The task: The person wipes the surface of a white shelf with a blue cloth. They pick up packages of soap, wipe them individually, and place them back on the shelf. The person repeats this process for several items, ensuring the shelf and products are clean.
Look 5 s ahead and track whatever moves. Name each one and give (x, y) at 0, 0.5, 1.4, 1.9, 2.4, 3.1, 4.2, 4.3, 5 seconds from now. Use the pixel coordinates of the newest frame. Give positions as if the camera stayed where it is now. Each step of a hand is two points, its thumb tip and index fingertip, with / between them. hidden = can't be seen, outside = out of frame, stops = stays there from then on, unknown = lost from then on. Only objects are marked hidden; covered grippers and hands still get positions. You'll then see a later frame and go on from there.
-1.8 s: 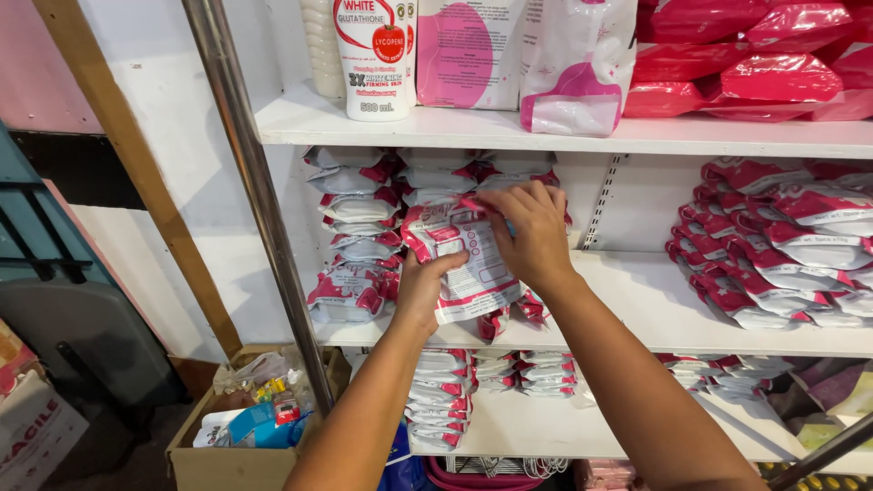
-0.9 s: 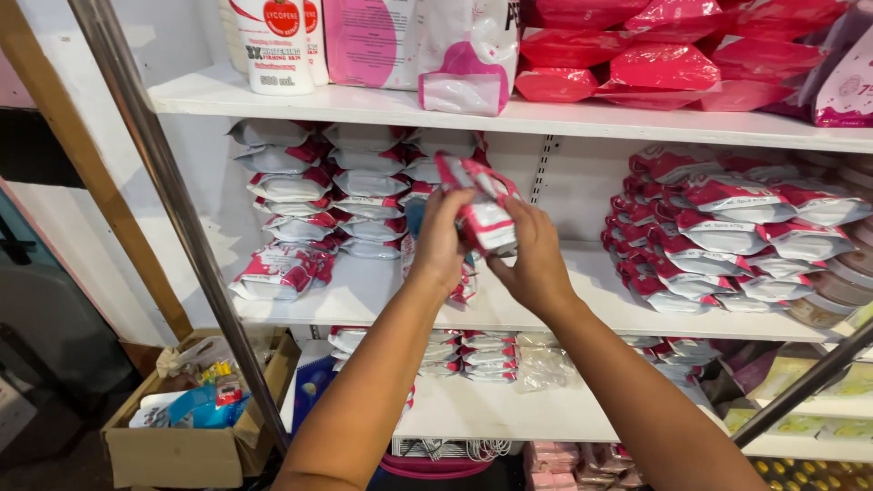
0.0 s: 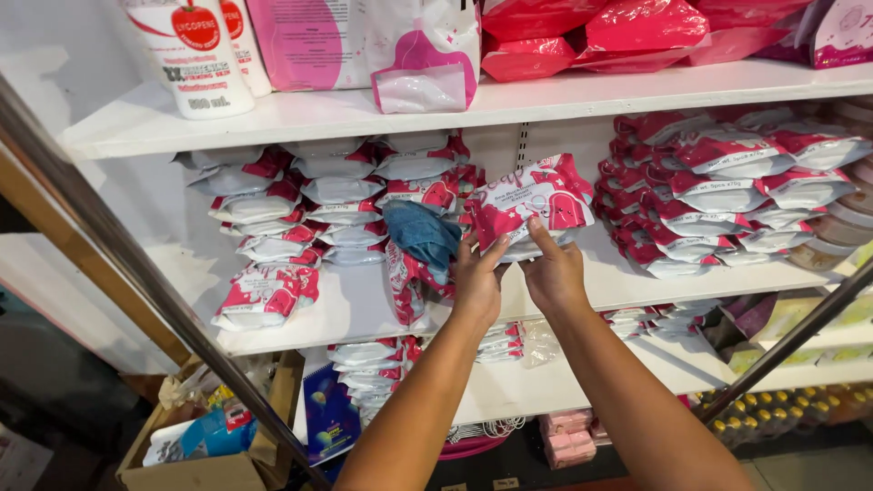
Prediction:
pink and white soap pouch: (532, 207) (546, 241) (569, 242) (573, 237) (568, 235) (566, 227) stops
left hand: (503, 238)/(486, 227) (532, 259)/(508, 243) (558, 258)/(531, 241) (563, 255)/(538, 237) (560, 250)/(541, 237) (561, 257)/(563, 235) (544, 282)/(540, 245) (536, 287)/(531, 248) (427, 292)/(422, 245)
right hand: (536, 222)/(537, 210) (562, 250)/(570, 259) (579, 245)/(578, 257) (579, 258)/(593, 262) (575, 267)/(599, 246) (572, 267)/(574, 240) (560, 291)/(565, 251) (550, 293)/(556, 251) (457, 292)/(456, 244)

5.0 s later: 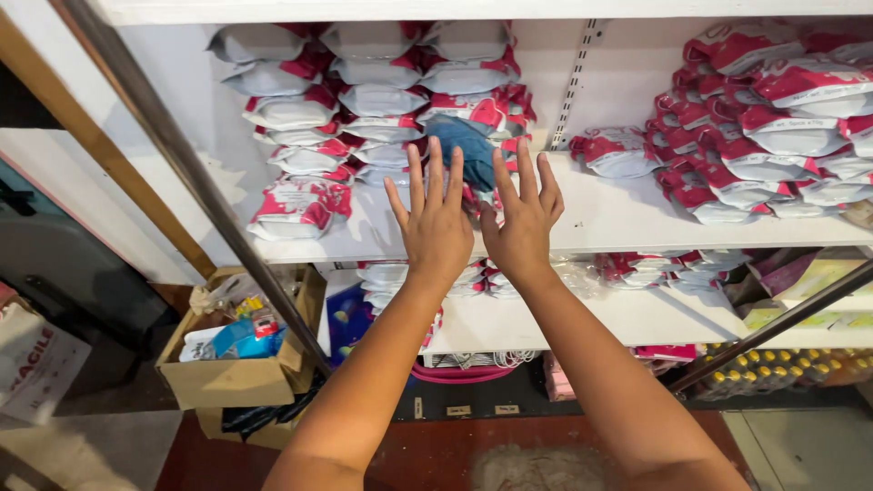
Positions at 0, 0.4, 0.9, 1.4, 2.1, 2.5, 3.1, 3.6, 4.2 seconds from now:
pink and white soap pouch: (471, 202) (471, 202) (471, 202) (429, 198) (407, 179) (356, 185) (346, 155) (379, 153) (381, 156)
blue cloth: (464, 147) (464, 147) (464, 147) (438, 143) (464, 134) (432, 207) (341, 176) (380, 153) (363, 162)
left hand: (455, 208)/(455, 150) (430, 218)/(422, 156) (437, 212)/(412, 143) (444, 224)/(411, 163) (407, 194)/(383, 167) (353, 187)/(341, 174) (313, 176)/(344, 162) (349, 176)/(366, 163) (345, 175)/(366, 175)
right hand: (488, 211)/(495, 153) (457, 209)/(461, 156) (456, 177)/(456, 121) (430, 169)/(454, 130) (472, 136)/(486, 122) (432, 203)/(449, 183) (317, 229)/(284, 186) (309, 190)/(294, 143) (336, 178)/(327, 130)

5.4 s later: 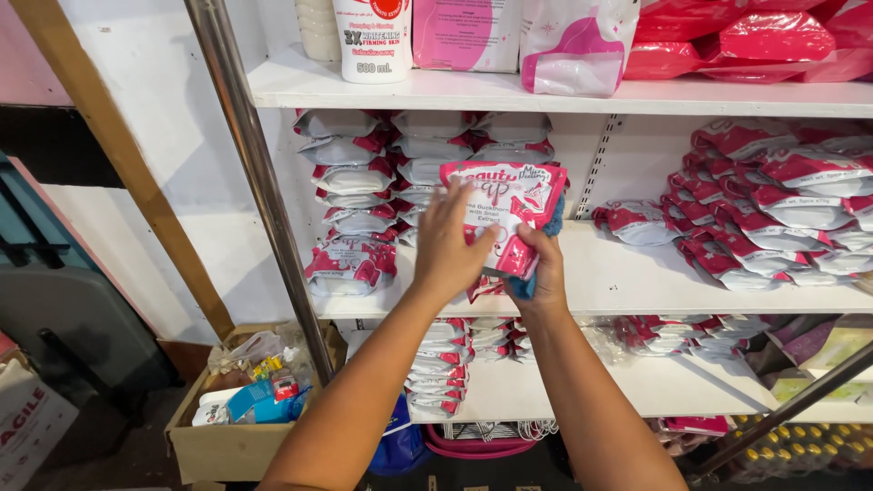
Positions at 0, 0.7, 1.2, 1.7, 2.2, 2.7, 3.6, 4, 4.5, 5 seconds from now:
pink and white soap pouch: (502, 215) (469, 221) (484, 233) (471, 231) (460, 220) (457, 214) (434, 216) (407, 220) (424, 234) (466, 254)
blue cloth: (535, 259) (581, 197) (511, 183) (553, 183) (505, 222) (480, 249) (477, 257) (509, 232) (504, 274) (519, 297)
left hand: (496, 229)/(466, 181) (475, 242)/(455, 207) (491, 274)/(485, 224) (474, 244)/(452, 217) (419, 213)/(438, 208) (417, 207)/(435, 205) (402, 213)/(418, 206) (390, 215)/(371, 209) (420, 239)/(394, 214) (464, 245)/(430, 214)
right hand: (523, 225)/(525, 207) (562, 200)/(591, 189) (516, 183)/(531, 166) (555, 188)/(566, 169) (508, 246)/(508, 215) (480, 292)/(451, 269) (466, 294)/(436, 282) (513, 253)/(492, 235) (495, 242)/(498, 221) (474, 222)/(470, 208)

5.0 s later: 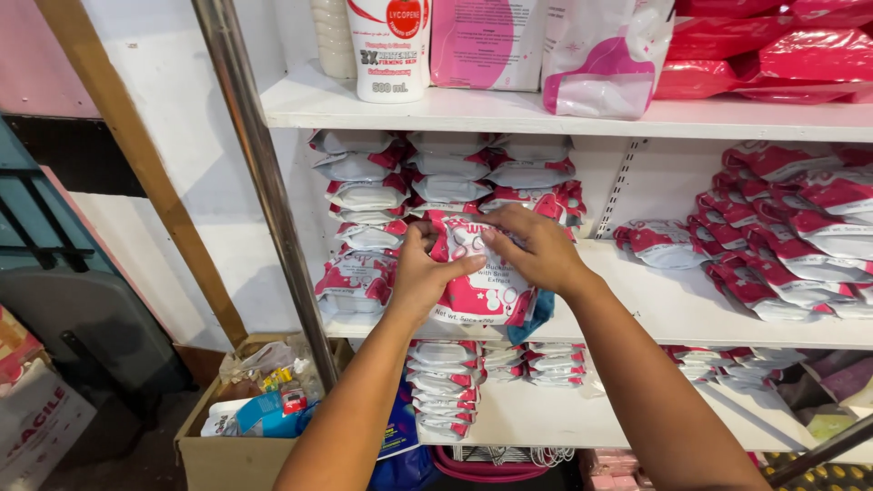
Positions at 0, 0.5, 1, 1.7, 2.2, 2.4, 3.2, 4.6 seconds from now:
pink and white soap pouch: (480, 269) (547, 255) (560, 242) (561, 243) (613, 223) (655, 222) (687, 237) (684, 219)
left hand: (478, 259)/(445, 227) (531, 239)/(493, 218) (533, 236)/(498, 216) (561, 268)/(514, 226) (612, 243)/(562, 212) (658, 241)/(604, 215) (696, 238)/(651, 225) (672, 262)/(682, 231)
right hand: (489, 237)/(485, 222) (591, 228)/(573, 216) (598, 243)/(585, 234) (599, 234)/(591, 230) (657, 241)/(647, 223) (696, 240)/(687, 227) (714, 250)/(708, 252) (676, 275)/(695, 233)

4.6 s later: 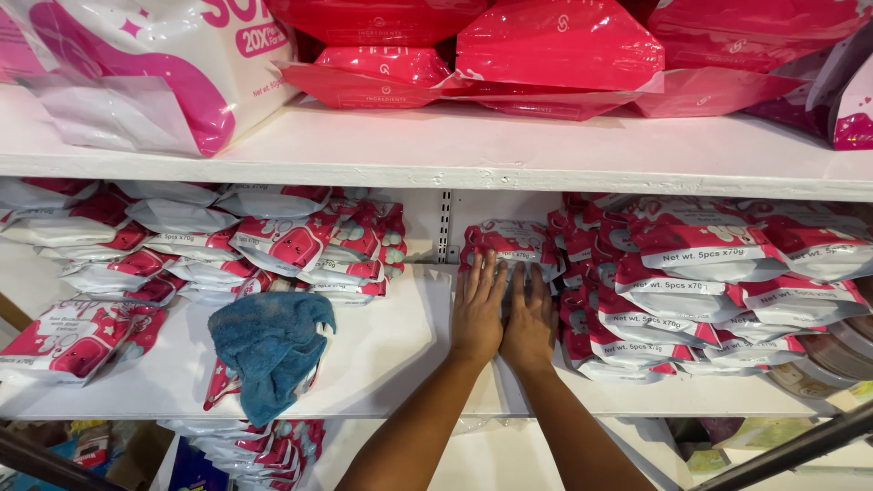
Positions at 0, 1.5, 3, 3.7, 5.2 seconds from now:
pink and white soap pouch: (239, 375) (242, 330) (270, 321) (222, 320) (409, 254)
blue cloth: (270, 345) (284, 328) (278, 362) (246, 355) (430, 261)
left hand: (492, 302)/(503, 263) (231, 328)/(222, 297) (233, 310)/(251, 303) (176, 317)/(207, 306) (386, 197)/(388, 182)
right hand: (502, 316)/(523, 264) (232, 336)/(254, 296) (246, 347)/(289, 326) (216, 333)/(239, 299) (430, 237)/(441, 200)

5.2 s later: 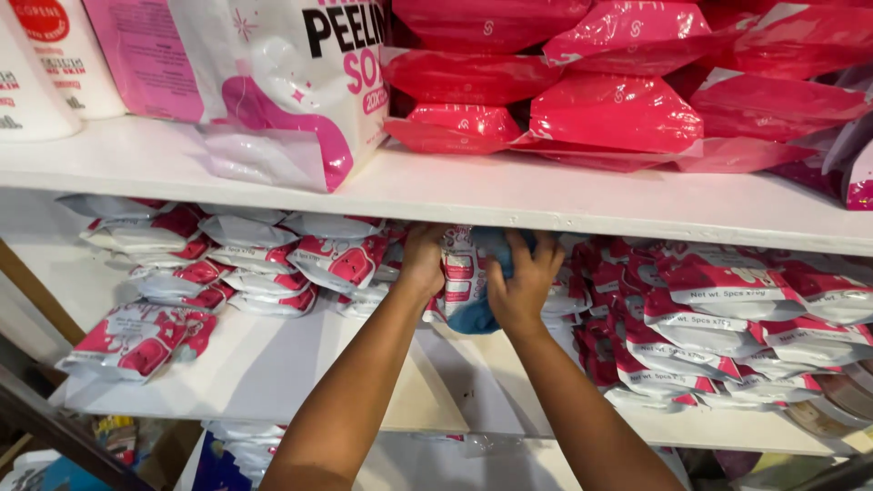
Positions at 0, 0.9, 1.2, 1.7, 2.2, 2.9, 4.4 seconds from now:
pink and white soap pouch: (467, 273) (458, 272) (451, 285) (461, 286) (474, 285) (536, 282) (564, 299)
blue cloth: (491, 280) (482, 286) (466, 272) (493, 276) (516, 266) (562, 294) (635, 319)
left hand: (451, 222)/(451, 209) (436, 213)/(441, 205) (456, 222)/(465, 220) (457, 225)/(466, 222) (461, 222)/(469, 214) (498, 242)/(506, 235) (521, 248)/(536, 241)
right hand: (493, 259)/(507, 229) (482, 258)/(489, 227) (461, 247)/(469, 222) (473, 258)/(481, 229) (491, 289)/(485, 255) (533, 307)/(528, 271) (592, 325)/(606, 287)

